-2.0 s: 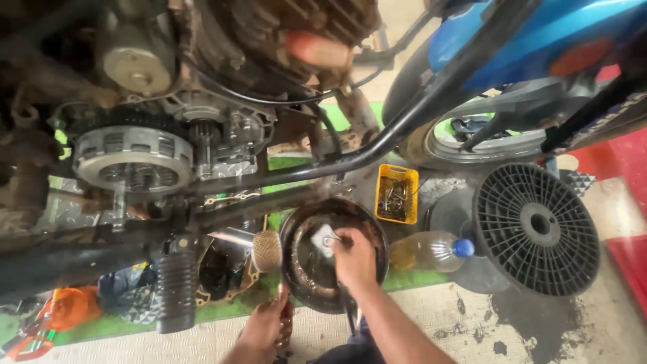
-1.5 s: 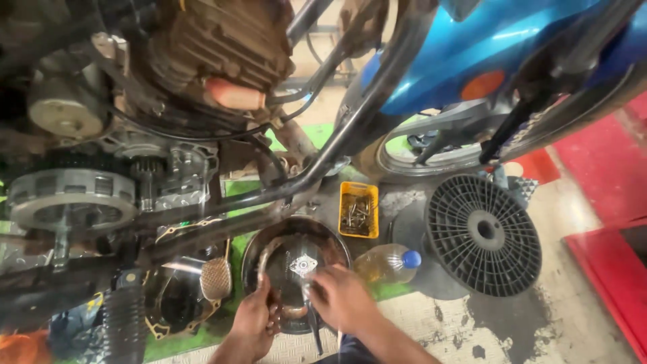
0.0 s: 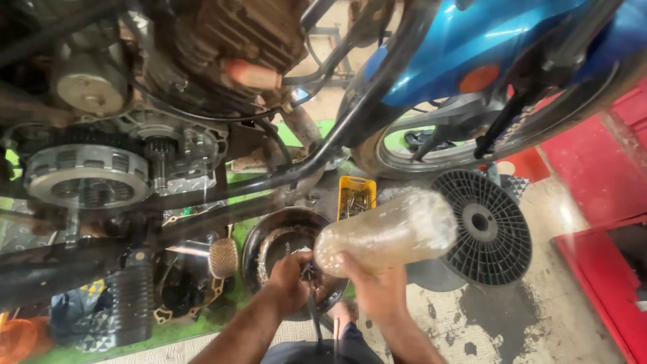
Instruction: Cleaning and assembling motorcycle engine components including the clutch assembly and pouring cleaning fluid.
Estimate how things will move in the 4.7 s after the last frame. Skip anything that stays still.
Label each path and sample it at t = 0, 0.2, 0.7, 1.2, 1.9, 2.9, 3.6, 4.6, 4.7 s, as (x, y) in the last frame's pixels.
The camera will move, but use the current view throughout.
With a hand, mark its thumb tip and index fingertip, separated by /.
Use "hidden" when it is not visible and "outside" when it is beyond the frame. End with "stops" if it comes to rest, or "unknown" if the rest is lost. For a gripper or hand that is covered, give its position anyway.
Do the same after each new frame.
small silver metal pump plate: (305, 265) (309, 268) hidden hidden hidden (307, 247) (310, 255) (303, 254) (297, 249)
clear plastic bottle with blue cap: (384, 235) (383, 231) (385, 227) (385, 218) (383, 213) (400, 213) (378, 258) (401, 246) (401, 246)
left hand: (309, 255)/(319, 257) (312, 253)/(326, 254) (303, 237)/(308, 251) (300, 230)/(308, 245) (294, 227)/(302, 237) (300, 230)/(311, 238) (295, 246)/(303, 252) (307, 260)/(292, 264) (301, 255)/(291, 262)
right hand: (345, 257)/(349, 241) (345, 254)/(348, 241) (342, 247)/(342, 236) (338, 242)/(341, 229) (335, 240)/(340, 226) (355, 233)/(365, 216) (387, 255)/(365, 251) (412, 277)/(386, 279) (394, 300)/(377, 305)

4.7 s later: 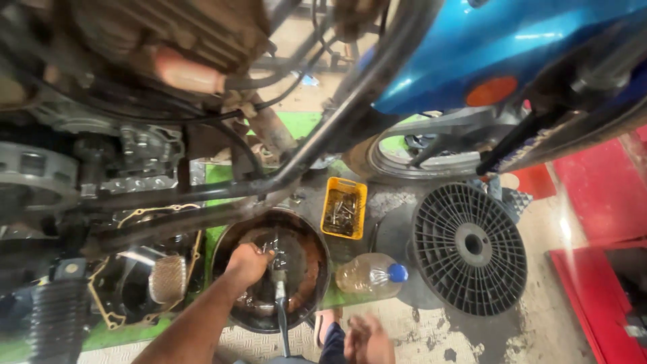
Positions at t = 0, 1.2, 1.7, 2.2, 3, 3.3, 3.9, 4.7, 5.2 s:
small silver metal pump plate: (271, 249) (261, 250) (257, 244) (252, 237) (257, 257) (250, 250) (256, 238) stops
black-handled paint brush: (282, 311) (310, 246) (305, 242) (306, 255) (283, 253) (286, 245) (298, 246) (292, 236) (290, 241)
left hand: (275, 256)/(264, 262) (259, 257)/(252, 257) (254, 249)/(250, 251) (251, 242)/(246, 247) (257, 259)/(252, 263) (254, 260)/(249, 262) (257, 245)/(254, 248) stops
right hand: (369, 309)/(352, 312) (288, 250)/(288, 243) (282, 247)/(282, 239) (286, 251)/(288, 248) (282, 255)/(283, 248) (277, 249)/(277, 243) (284, 243)/(281, 237) (279, 242)/(277, 239) (276, 245)/(275, 241)

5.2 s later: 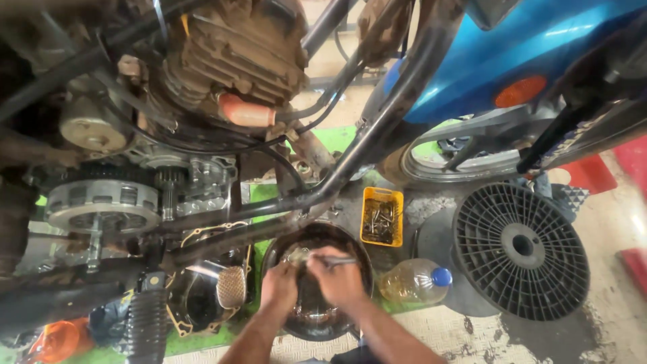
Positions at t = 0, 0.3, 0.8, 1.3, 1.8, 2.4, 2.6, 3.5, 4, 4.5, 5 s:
small silver metal pump plate: (293, 258) (295, 264) (300, 258) (299, 268) (292, 270) (294, 267) (292, 272) (293, 256) (292, 255) (307, 267) (298, 273)
black-handled paint brush: (328, 260) (323, 275) (345, 261) (323, 260) (338, 265) (332, 256) (325, 262) (344, 260) (337, 260) (336, 258) (336, 264)
left hand: (293, 266)/(294, 272) (291, 269)/(292, 275) (294, 265)/(292, 270) (284, 261)/(292, 280) (291, 278)/(286, 286) (288, 278)/(291, 280) (287, 280)/(289, 283) (291, 264)/(292, 272) (289, 259)/(288, 262) (301, 272)/(301, 276) (300, 282)/(298, 288)
right hand: (314, 264)/(313, 260) (311, 268)/(311, 263) (328, 263)/(327, 256) (321, 280)/(313, 263) (323, 271)/(322, 263) (309, 266)/(311, 261) (310, 267)/(312, 262) (319, 255)/(319, 256) (324, 258)/(328, 257) (317, 256)/(315, 258) (323, 264)/(326, 260)

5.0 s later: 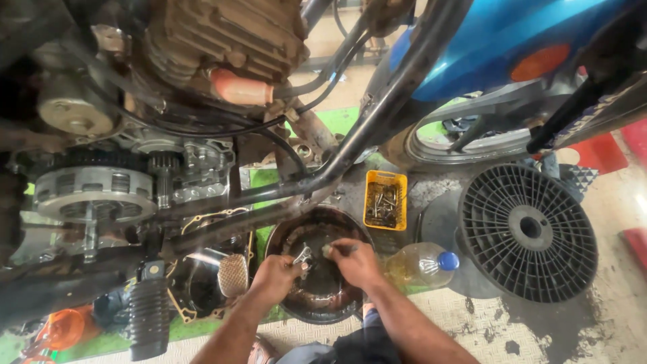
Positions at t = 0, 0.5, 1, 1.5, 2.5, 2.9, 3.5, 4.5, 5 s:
small silver metal pump plate: (302, 259) (301, 262) (303, 260) (296, 248) (301, 249) (298, 249) (294, 252) (297, 255) (298, 271)
black-handled paint brush: (341, 250) (332, 249) (339, 246) (356, 240) (348, 249) (351, 257) (343, 248) (333, 307) (333, 307)
clear plastic bottle with blue cap: (420, 266) (420, 266) (420, 266) (420, 266) (420, 266) (420, 266) (420, 266) (420, 266) (406, 273)
left hand: (305, 268)/(302, 273) (305, 269)/(303, 263) (302, 270)/(299, 268) (301, 256)/(298, 261) (299, 247)/(298, 252) (297, 254)/(295, 260) (297, 261)/(296, 267) (298, 264)/(292, 268) (293, 266)/(288, 279)
right hand: (327, 249)/(330, 246) (319, 248)/(318, 246) (321, 250)/(319, 247) (333, 239)/(330, 238) (330, 253)/(329, 247) (326, 259)/(326, 252) (323, 249)/(321, 248) (350, 282)/(342, 267) (422, 271)/(432, 254)

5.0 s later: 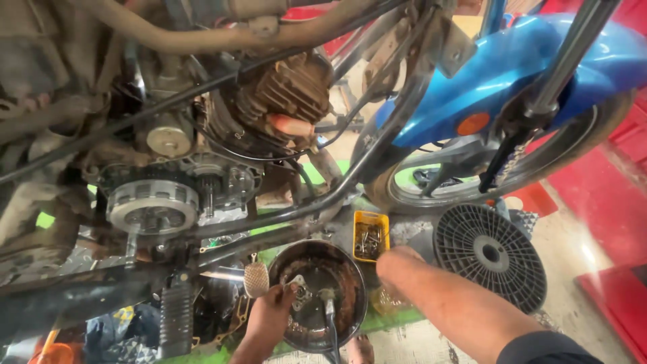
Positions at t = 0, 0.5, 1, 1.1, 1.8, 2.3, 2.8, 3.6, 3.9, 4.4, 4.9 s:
small silver metal pump plate: (297, 291) (306, 288) (317, 275) (319, 273) (317, 268) (323, 260) (322, 259) (316, 250) (318, 258) (309, 254) (309, 254)
clear plastic bottle with blue cap: (392, 291) (438, 256) (413, 249) (409, 244) (400, 222) (411, 222) (413, 228) (422, 237) (424, 244) (428, 252) (414, 256)
left hand: (294, 285)/(288, 301) (300, 284)/(295, 301) (310, 279)/(310, 286) (309, 279)/(309, 281) (316, 271)/(314, 268) (314, 262)/(311, 260) (314, 259)/(314, 261) (305, 248)/(316, 251) (306, 250)/(311, 258) (310, 253)/(311, 265) (311, 255)/(314, 265)
right hand: (406, 288)/(413, 274) (433, 259)/(432, 258) (386, 262)/(392, 245) (375, 260)/(382, 244) (364, 242)/(376, 223) (373, 239)/(383, 222) (376, 245)/(385, 230) (377, 253)/(380, 240) (377, 256)/(379, 246) (379, 251)/(369, 247) (372, 270)/(356, 249)

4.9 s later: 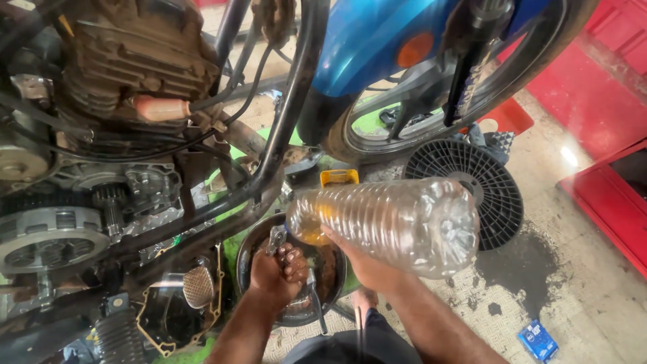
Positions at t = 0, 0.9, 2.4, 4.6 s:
small silver metal pump plate: (276, 240) (275, 240) (283, 243) (249, 329)
clear plastic bottle with blue cap: (382, 222) (379, 208) (364, 224) (379, 239)
left hand: (279, 240)/(282, 251) (282, 242)/(281, 251) (278, 239)/(284, 244) (222, 320)/(230, 329)
right hand: (341, 245)/(322, 225) (333, 228)/(329, 219) (358, 224)/(353, 224) (271, 310)/(262, 299)

